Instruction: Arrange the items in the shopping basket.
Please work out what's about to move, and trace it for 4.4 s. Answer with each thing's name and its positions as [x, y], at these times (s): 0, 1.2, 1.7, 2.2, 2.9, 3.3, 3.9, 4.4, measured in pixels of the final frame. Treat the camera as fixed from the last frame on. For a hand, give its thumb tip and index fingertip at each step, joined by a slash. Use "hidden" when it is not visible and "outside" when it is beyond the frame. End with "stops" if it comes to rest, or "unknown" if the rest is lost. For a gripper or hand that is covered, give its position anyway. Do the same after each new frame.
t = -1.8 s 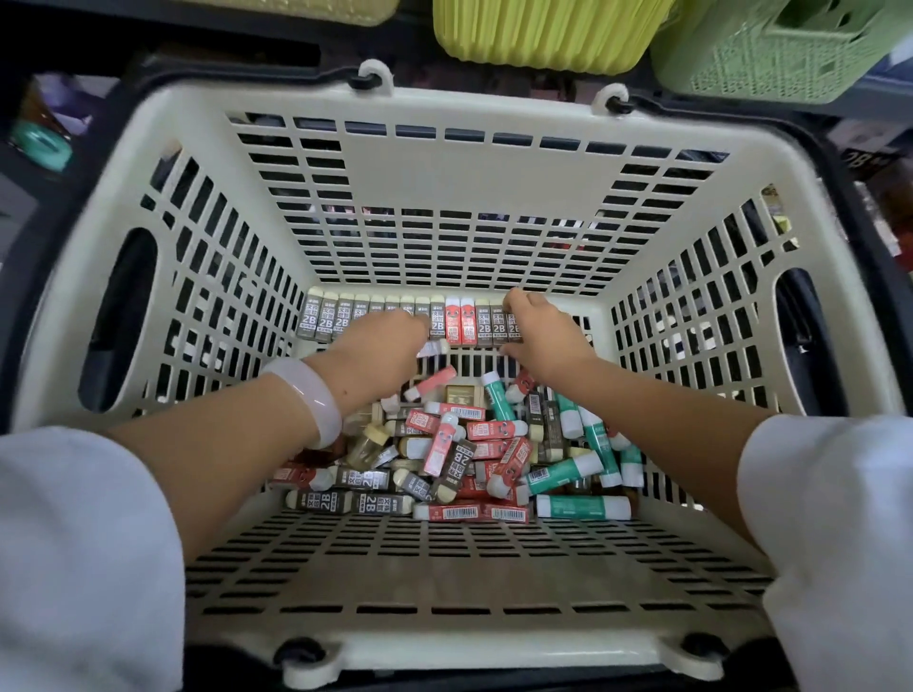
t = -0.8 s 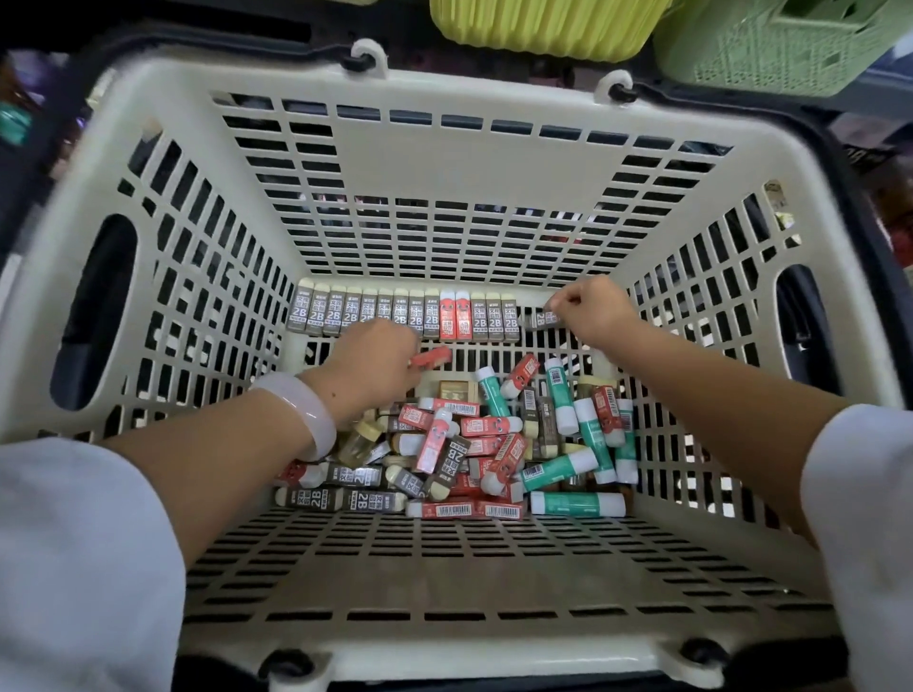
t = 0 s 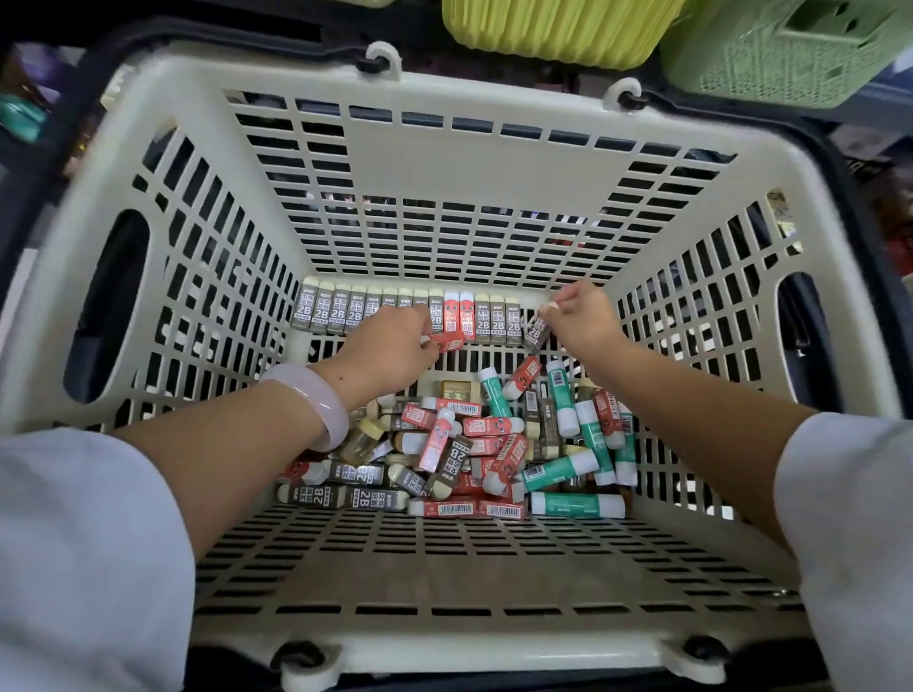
red and white eraser: [447, 340] [554, 309] [542, 313] [542, 317] stops
red and white eraser: [522, 378] [522, 378] [522, 378] [522, 378] [564, 316] [561, 318] stops
red and white eraser: hidden [385, 394] [379, 390] [386, 385] [464, 315] [470, 318] [572, 323] hidden
red and white eraser: [454, 407] [454, 407] [454, 407] [454, 407] [454, 407] [454, 407] [454, 407] [469, 385]
left hand: [432, 337]/[425, 338] [409, 364]/[410, 354] [383, 366]/[383, 376] [384, 382]/[378, 376] [464, 330]/[458, 326] [471, 339]/[463, 324] [457, 388]/[451, 387] [456, 379]/[457, 373]
right hand: [545, 304]/[553, 299] [549, 299]/[550, 299] [531, 330]/[544, 309] [528, 338]/[516, 331] [562, 314]/[569, 313] [537, 293]/[533, 303] [583, 322]/[574, 319] [545, 311]/[550, 308]

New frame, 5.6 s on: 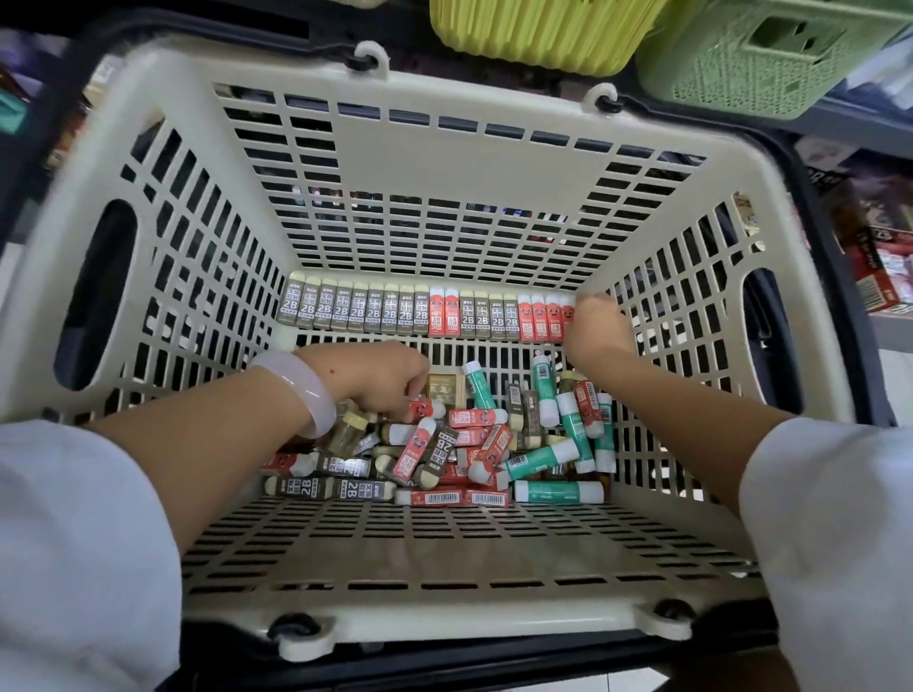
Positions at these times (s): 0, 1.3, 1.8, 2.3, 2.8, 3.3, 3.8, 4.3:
red and white eraser: [421, 410] [287, 283] stops
red and white eraser: [415, 448] [294, 288] [323, 294] [309, 286] stops
red and white eraser: [489, 454] hidden hidden hidden [484, 448] [488, 460] [468, 390] [439, 300]
red and white eraser: [476, 418] hidden hidden hidden [469, 418] [452, 380] [434, 339] [415, 295]
red and white eraser: [469, 437] [469, 437] [469, 437] [469, 437] [469, 437] [447, 395] [424, 350] [400, 303]
left hand: [414, 414]/[415, 396] [279, 301]/[279, 305] [300, 313]/[310, 311] [303, 315]/[319, 310] [453, 434]/[453, 420] [417, 425]/[405, 429] [463, 355]/[451, 363] [425, 272]/[425, 288]
right hand: [587, 325]/[581, 313] [315, 280]/[308, 271] [319, 281]/[331, 280] [333, 281]/[325, 272] [466, 460]/[445, 410] [483, 490]/[442, 434] [447, 420]/[441, 403] [421, 307]/[418, 251]

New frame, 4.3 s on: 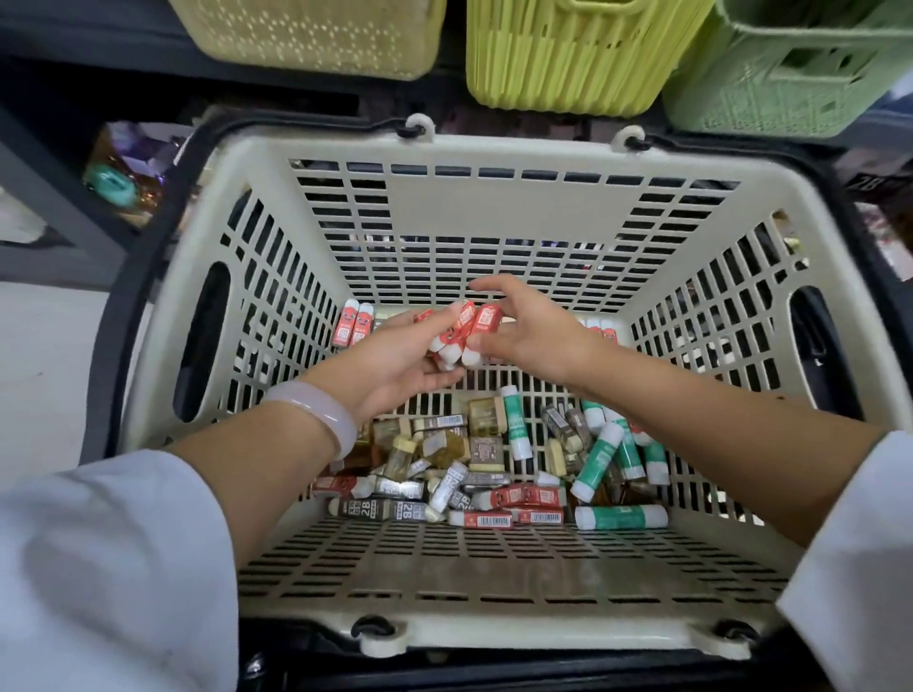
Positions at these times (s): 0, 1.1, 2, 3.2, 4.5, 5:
red and white eraser: [482, 332] [380, 321] stops
red and white eraser: [459, 327] [360, 344] [413, 324] hidden [390, 323] [390, 323]
red and white eraser: [445, 335] [367, 376] hidden [391, 344] [404, 324] [404, 324]
red and white eraser: hidden hidden hidden [368, 367] [417, 342] [420, 325]
left hand: [468, 306]/[468, 320] [377, 361]/[371, 362] [358, 313]/[353, 342] [401, 337]/[404, 332] [391, 342]/[394, 348] [374, 353]/[372, 354]
right hand: [465, 338]/[461, 286] [384, 316]/[380, 316] [412, 308]/[432, 320] [393, 327]/[374, 316] [423, 316]/[426, 322] [435, 318]/[422, 307]

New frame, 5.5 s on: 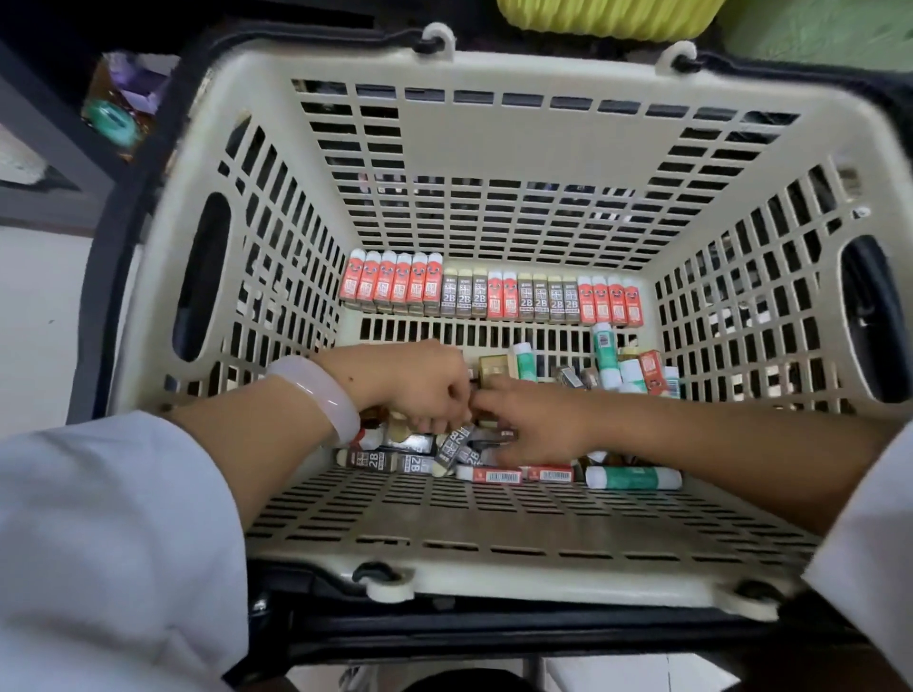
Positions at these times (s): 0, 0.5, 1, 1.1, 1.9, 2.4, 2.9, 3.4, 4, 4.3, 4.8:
grey 2B eraser: hidden [492, 453] [495, 449] [493, 450] [504, 441] [487, 367] [481, 266] [462, 290] [450, 278] stops
grey 2B eraser: [452, 447] [454, 446] [454, 450] [460, 447] [459, 423] [467, 363] [445, 350] [426, 338] [442, 316] [448, 286] [466, 282]
grey 2B eraser: hidden hidden [401, 471] [401, 471] [418, 460] [420, 398] [403, 357] hidden hidden hidden [423, 316]
left hand: [467, 415]/[458, 427] [443, 469]/[452, 436] [430, 480]/[457, 413] [455, 478]/[462, 415] [471, 454]/[472, 432] [475, 396]/[478, 378] [445, 338]/[436, 329] [424, 324]/[418, 315] [436, 299]/[428, 298] [431, 280]/[430, 274] [428, 281]/[429, 282]
right hand: [482, 459]/[462, 414] [471, 478]/[472, 450] [471, 479]/[456, 441] [467, 475]/[447, 438] [457, 417]/[466, 430] [474, 349]/[467, 367] [483, 274]/[493, 262] [447, 307]/[455, 279] [449, 307]/[441, 299] [449, 301]/[452, 288] [478, 282]/[472, 280]

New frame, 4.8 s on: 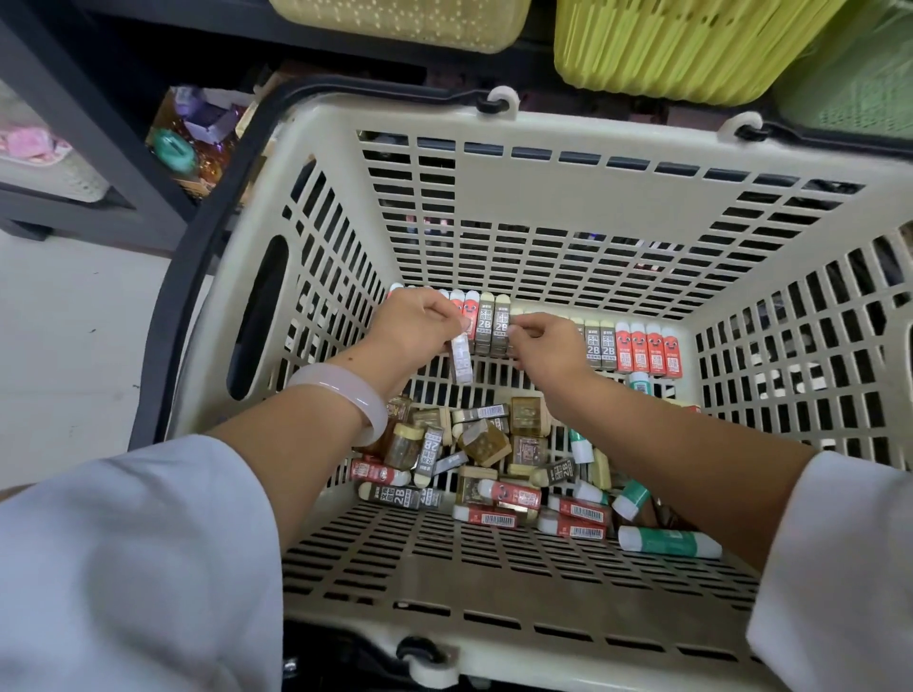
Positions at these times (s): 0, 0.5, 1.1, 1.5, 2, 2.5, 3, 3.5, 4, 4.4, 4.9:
grey 2B eraser: [461, 358] [520, 325] stops
red and white eraser: [509, 494] [509, 494] [509, 494] [505, 494] [496, 503] [512, 446] [520, 350] [532, 322] stops
red and white eraser: [486, 517] [486, 517] [486, 517] [486, 517] [477, 521] [484, 469] [512, 367] [495, 338] [513, 337] [548, 326] [549, 326]
grey 2B eraser: [481, 414] [481, 414] [483, 413] [484, 423] [496, 433] [494, 386] [484, 336] [479, 326] [495, 327] [490, 341] [513, 334]
grey 2B eraser: hidden hidden hidden hidden hidden hidden [466, 330] [461, 320] [476, 322] [476, 326] [492, 331]
left hand: [466, 322]/[468, 323] [463, 328]/[471, 320] [476, 433]/[478, 420] [465, 441]/[479, 420] [496, 429]/[481, 433] [501, 399]/[496, 386] [507, 342]/[461, 323] [496, 340]/[443, 308] [506, 340]/[499, 318] [493, 337]/[464, 322] [504, 343]/[502, 345]
right hand: [513, 324]/[507, 320] [527, 325]/[534, 326] [531, 476]/[518, 467] [498, 513]/[497, 472] [483, 515]/[480, 490] [497, 473]/[489, 469] [500, 360]/[494, 360] [530, 309]/[538, 319] [510, 327]/[508, 329] [552, 311]/[555, 311] [505, 333]/[499, 314]

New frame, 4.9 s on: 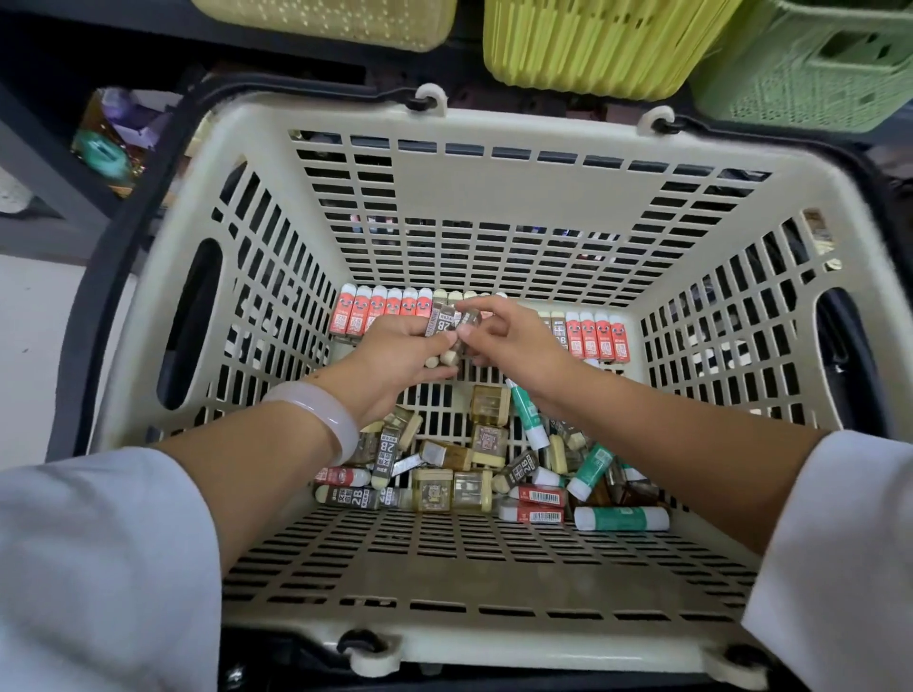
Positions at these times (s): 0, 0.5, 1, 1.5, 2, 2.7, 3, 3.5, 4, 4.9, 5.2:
grey 2B eraser: [462, 328] [519, 320] stops
grey 2B eraser: [441, 325] [434, 318] [463, 319] [556, 309] [530, 319] stops
red and white eraser: [538, 495] [538, 495] [538, 495] [538, 495] [538, 495] [537, 498] [540, 499] [532, 501] [482, 377] [547, 326] [547, 326]
red and white eraser: [532, 514] [532, 514] [532, 514] [532, 514] [532, 514] [532, 514] [531, 521] [531, 524] [475, 404] [463, 368] [463, 366]
red and white eraser: hidden hidden hidden hidden hidden hidden hidden hidden [451, 413] [428, 394] [428, 390]
left hand: [454, 338]/[454, 339] [446, 320]/[424, 312] [459, 338]/[445, 321] [452, 345]/[458, 340] [454, 353]/[462, 353] [470, 491]/[484, 487] [452, 449]/[438, 454] [477, 426]/[474, 430] [495, 352]/[499, 363] [484, 353]/[468, 364] [472, 347]/[470, 356]
right hand: [454, 327]/[449, 308] [519, 311]/[528, 316] [462, 321]/[461, 302] [554, 312]/[566, 317] [541, 324]/[537, 313] [522, 512]/[506, 493] [524, 516]/[504, 497] [509, 523]/[503, 506] [478, 377]/[475, 356] [512, 453]/[499, 439] [505, 460]/[496, 455]

